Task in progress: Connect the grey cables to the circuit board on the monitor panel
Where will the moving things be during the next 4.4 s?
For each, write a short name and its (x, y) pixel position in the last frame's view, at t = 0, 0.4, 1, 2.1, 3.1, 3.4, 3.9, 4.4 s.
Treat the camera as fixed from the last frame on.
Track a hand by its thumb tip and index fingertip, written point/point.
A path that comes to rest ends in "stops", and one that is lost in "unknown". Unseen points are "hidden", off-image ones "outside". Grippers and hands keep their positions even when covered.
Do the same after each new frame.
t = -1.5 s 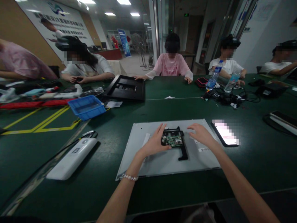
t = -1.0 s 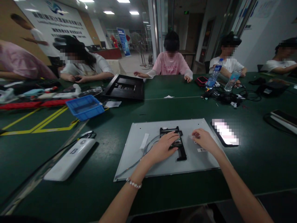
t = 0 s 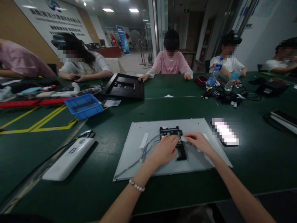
long white tape strip: (144, 141) (144, 141) (144, 141) (144, 141) (144, 142) (146, 141) (149, 149) (149, 148)
left hand: (175, 148)/(182, 140) (174, 149)/(181, 140) (176, 150)/(184, 142) (175, 150)/(182, 137) (144, 137)/(147, 135) (144, 135)/(145, 135) (145, 141)/(146, 142) (145, 141)/(146, 142)
right hand: (187, 139)/(184, 138) (188, 138)/(185, 137) (185, 141)/(182, 140) (188, 141)/(184, 139) (189, 139)/(185, 139) (189, 138)/(185, 138) (181, 142)/(175, 138) (157, 157)/(151, 155)

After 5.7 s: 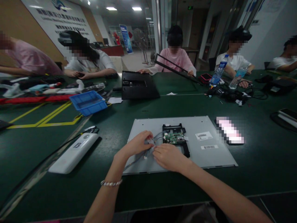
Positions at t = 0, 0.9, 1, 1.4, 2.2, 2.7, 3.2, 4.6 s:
long white tape strip: (152, 144) (152, 146) (152, 146) (147, 136) stops
short white tape strip: (186, 138) (186, 138) (186, 138) (186, 138) (191, 133) (196, 134) hidden (201, 135)
left hand: (152, 145)/(153, 140) (153, 141)/(154, 141) (153, 141)/(154, 141) (160, 128)/(162, 126) (169, 121)/(170, 123) (169, 126)/(168, 121) (168, 143)/(166, 122) (172, 144)/(172, 132)
right hand: (156, 158)/(155, 156) (154, 158)/(154, 158) (155, 156)/(153, 156) (192, 135)/(188, 132) (194, 134)/(194, 134) (199, 131)/(197, 130) (182, 126)/(179, 123) (172, 125)/(171, 125)

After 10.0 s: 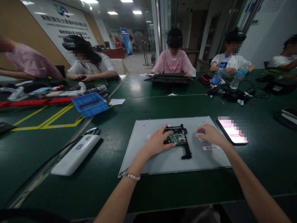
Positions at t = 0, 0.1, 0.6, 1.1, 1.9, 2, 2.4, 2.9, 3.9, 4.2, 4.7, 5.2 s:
long white tape strip: (149, 137) (149, 137) (149, 137) (149, 137) (149, 137) (149, 137) (149, 137) (153, 144) (153, 148) stops
short white tape strip: (198, 135) (197, 135) (189, 136) (189, 138) (188, 138) (189, 138) (189, 137) (189, 140) stops
left hand: (174, 145)/(173, 132) (174, 145)/(173, 132) (175, 144)/(174, 128) (187, 148)/(191, 140) (187, 146)/(190, 137) (184, 142)/(187, 134) (154, 131)/(153, 124) (148, 134)/(151, 133) (151, 141)/(154, 141) (151, 141)/(154, 142) stops
right hand: (199, 135)/(197, 132) (199, 136)/(197, 134) (193, 136)/(190, 135) (191, 138)/(189, 137) (191, 138)/(189, 138) (191, 137)/(190, 137) (193, 135)/(190, 135) (190, 135)/(186, 134) (160, 155)/(159, 156) (162, 155)/(158, 154) (159, 154)/(158, 154) (155, 171)/(154, 157)

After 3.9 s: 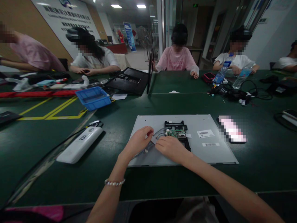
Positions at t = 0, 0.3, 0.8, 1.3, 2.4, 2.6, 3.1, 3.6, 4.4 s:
right hand: (160, 148)/(159, 149) (162, 148)/(158, 148) (159, 147)/(158, 147) (155, 163)/(154, 150) (159, 147)/(158, 147) (159, 148)/(158, 148) (156, 152)/(153, 150) (158, 156)/(157, 155) (161, 155)/(159, 154)

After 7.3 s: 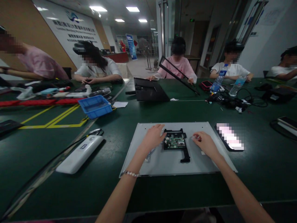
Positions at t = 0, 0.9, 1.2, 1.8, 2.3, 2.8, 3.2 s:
small white tape piece: hidden (161, 125) (161, 128) (188, 130) (188, 133) hidden hidden
left hand: (166, 133)/(165, 126) (171, 152)/(172, 136) (172, 152)/(173, 137) (172, 151)/(173, 136) (172, 150)/(170, 129) stops
right hand: (195, 139)/(193, 137) (162, 130)/(159, 126) (162, 128)/(160, 127) (190, 130)/(189, 128) (191, 131)/(188, 132) (177, 131)/(177, 133) (178, 131)/(176, 132)

